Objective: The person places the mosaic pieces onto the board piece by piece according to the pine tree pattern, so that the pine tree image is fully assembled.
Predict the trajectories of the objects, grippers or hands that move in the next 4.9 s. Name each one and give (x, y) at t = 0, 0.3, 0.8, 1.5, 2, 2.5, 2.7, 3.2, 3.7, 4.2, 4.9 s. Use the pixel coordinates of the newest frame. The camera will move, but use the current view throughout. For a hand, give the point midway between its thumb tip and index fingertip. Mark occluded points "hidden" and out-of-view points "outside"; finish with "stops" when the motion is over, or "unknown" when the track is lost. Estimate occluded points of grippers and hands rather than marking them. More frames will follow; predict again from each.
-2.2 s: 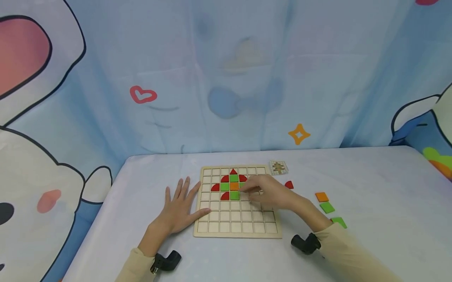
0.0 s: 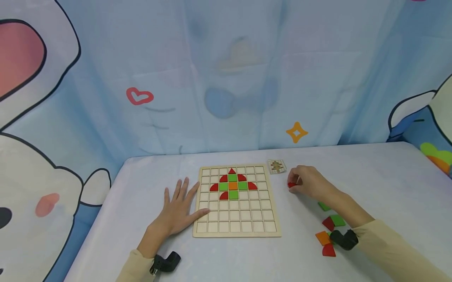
red quarter-circle tile: (291, 185) (290, 185) (256, 187) (242, 195) stops
right hand: (300, 187) (298, 187) (267, 187) (252, 190) (252, 191) (252, 192) (253, 192) (257, 192) (287, 209) (324, 230) (337, 222)

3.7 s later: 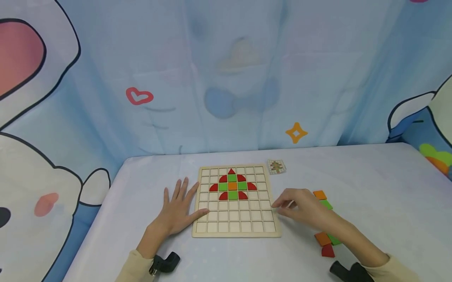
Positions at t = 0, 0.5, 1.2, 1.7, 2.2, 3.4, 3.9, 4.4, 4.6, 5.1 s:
red quarter-circle tile: (328, 223) (328, 223) (330, 223) (328, 223) (327, 222) (231, 210) (216, 204) (213, 206) stops
right hand: (286, 209) (323, 230) (336, 222) (335, 222) (331, 222) (242, 210) (227, 200) stops

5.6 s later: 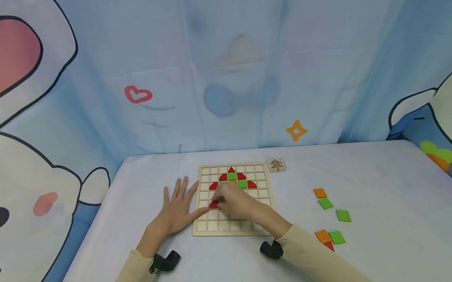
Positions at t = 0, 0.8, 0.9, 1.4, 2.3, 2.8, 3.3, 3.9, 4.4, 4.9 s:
green square tile: (337, 237) (336, 236) (336, 236) (336, 235) (334, 233) (315, 215) (249, 198) (223, 203) stops
right hand: (228, 201) (298, 234) (310, 235) (338, 234) (340, 230) (321, 214) (259, 196) (234, 199) stops

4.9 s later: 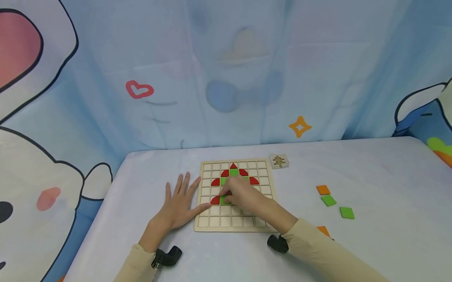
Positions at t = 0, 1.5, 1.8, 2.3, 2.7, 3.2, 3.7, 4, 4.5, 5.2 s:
orange square tile: (323, 190) (323, 190) (323, 190) (323, 188) (324, 188) (323, 188) (269, 188) (245, 194) (237, 200) (235, 201)
right hand: (234, 198) (312, 193) (325, 192) (329, 188) (330, 189) (329, 188) (279, 186) (256, 191) (246, 195) (245, 196)

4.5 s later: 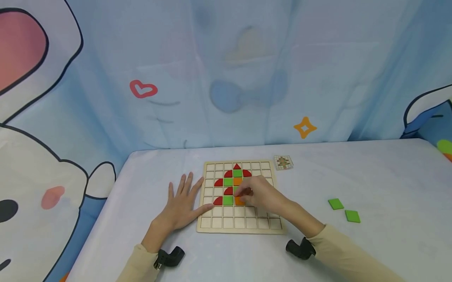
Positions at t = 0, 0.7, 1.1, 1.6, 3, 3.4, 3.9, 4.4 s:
right hand: (249, 197) (248, 197) (248, 197) (248, 198) (310, 205) (336, 205) (341, 203) (343, 205)

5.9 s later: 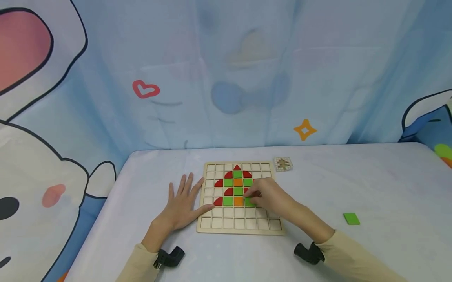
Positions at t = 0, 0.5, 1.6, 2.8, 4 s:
red quarter-circle tile: (334, 252) (334, 252) (334, 252) (334, 251) (313, 242)
right hand: (258, 198) (258, 200) (268, 201) (341, 251) (319, 242)

